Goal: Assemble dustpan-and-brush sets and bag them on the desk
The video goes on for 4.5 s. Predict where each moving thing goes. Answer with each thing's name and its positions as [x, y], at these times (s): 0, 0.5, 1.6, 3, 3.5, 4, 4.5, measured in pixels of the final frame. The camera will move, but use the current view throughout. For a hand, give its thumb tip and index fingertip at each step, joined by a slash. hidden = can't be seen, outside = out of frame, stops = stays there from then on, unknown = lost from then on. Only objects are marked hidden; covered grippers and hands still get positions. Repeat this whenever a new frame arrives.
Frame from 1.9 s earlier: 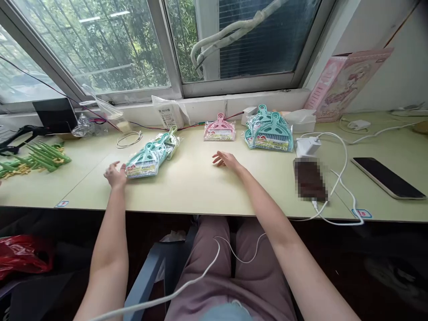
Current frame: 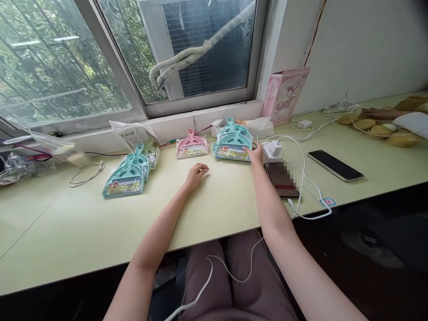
teal dustpan: [235, 143] [198, 161] [189, 160] [201, 158] [204, 161] [199, 174] [199, 172]
teal hand brush: [235, 144] [199, 162] [190, 160] [201, 159] [205, 162] [200, 173] [200, 172]
clear plastic bag: [235, 145] [199, 164] [189, 164] [201, 161] [206, 166] [200, 179] [200, 177]
colorful label card: [233, 153] [203, 172] [195, 166] [210, 165] [214, 164] [211, 173] [210, 171]
left hand: [205, 169]/[209, 170] [184, 154]/[197, 155] [179, 159]/[179, 157] [182, 157]/[191, 160] [164, 157]/[171, 155] [181, 163]/[184, 162] [180, 165]/[181, 167]
right hand: [244, 146]/[254, 142] [209, 158]/[213, 153] [205, 173]/[205, 175] [212, 161]/[215, 159] [215, 160]/[218, 155] [210, 169]/[208, 162] [210, 167]/[209, 161]

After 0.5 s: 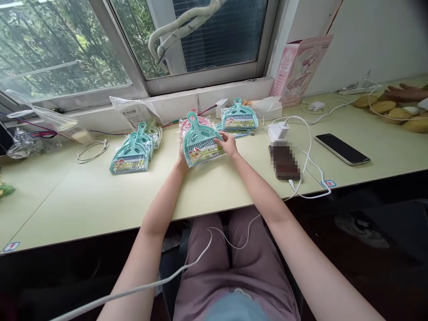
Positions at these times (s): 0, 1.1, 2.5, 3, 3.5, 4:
teal dustpan: [200, 141] [191, 140] [203, 139] [207, 141] [200, 154] [201, 152]
teal hand brush: [201, 143] [191, 141] [203, 140] [207, 142] [202, 154] [202, 152]
clear plastic bag: [201, 144] [191, 144] [203, 141] [208, 145] [202, 158] [202, 156]
colorful label card: [205, 152] [197, 147] [212, 145] [216, 145] [212, 153] [212, 151]
left hand: [186, 134]/[199, 136] [180, 140]/[180, 138] [184, 138]/[192, 141] [166, 136]/[172, 135] [183, 143]/[186, 143] [181, 145]/[183, 147]
right hand: [212, 138]/[215, 134] [206, 154]/[207, 156] [214, 143]/[217, 140] [217, 141]/[220, 136] [212, 150]/[210, 143] [212, 148]/[211, 141]

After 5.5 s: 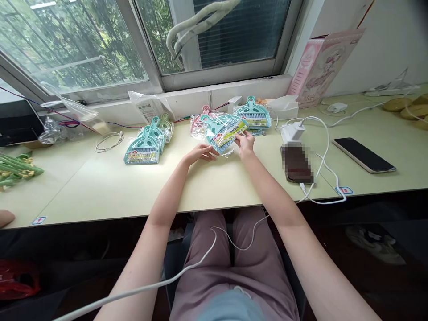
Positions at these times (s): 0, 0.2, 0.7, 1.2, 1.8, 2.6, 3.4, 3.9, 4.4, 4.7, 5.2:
teal dustpan: [222, 130] [221, 133] [222, 133] [212, 138] [200, 142] [205, 154] [210, 160] [212, 157] [211, 158] [210, 156] [212, 149]
teal hand brush: [223, 131] [222, 134] [223, 133] [214, 138] [201, 142] [205, 153] [211, 158] [213, 155] [211, 157] [210, 155] [239, 138]
clear plastic bag: [218, 134] [217, 137] [157, 130] [148, 147] stops
colorful label card: [231, 135] [229, 137] [232, 135] [222, 138] [236, 138] [226, 134] stops
left hand: [214, 147]/[217, 154] [212, 146]/[213, 153] [166, 134]/[177, 136] [204, 137]/[206, 141] [187, 135]/[192, 136] [201, 139]/[205, 141] [204, 146]/[206, 145] [206, 146]/[211, 142] [209, 144]/[211, 142] [208, 142]/[210, 143] [202, 141]/[204, 140]
right hand: [233, 134]/[236, 127] [234, 135]/[236, 128] [236, 135]/[238, 127] [226, 136]/[228, 132] [240, 133]/[238, 130] [213, 144]/[210, 144] [216, 139]/[217, 148] [218, 139]/[216, 147] [217, 141]/[218, 148] [218, 143]/[218, 148] [240, 121]/[233, 131]

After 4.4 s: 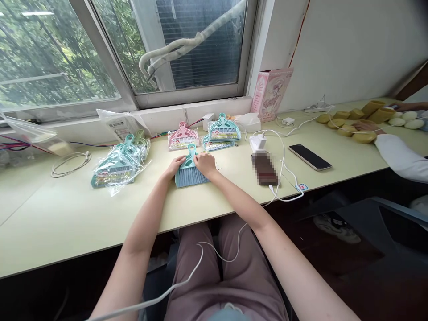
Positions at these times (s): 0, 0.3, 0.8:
teal hand brush: [191, 170] [190, 169] [215, 151]
right hand: [195, 155]/[197, 161] [196, 157]/[197, 161] [213, 136]/[209, 145]

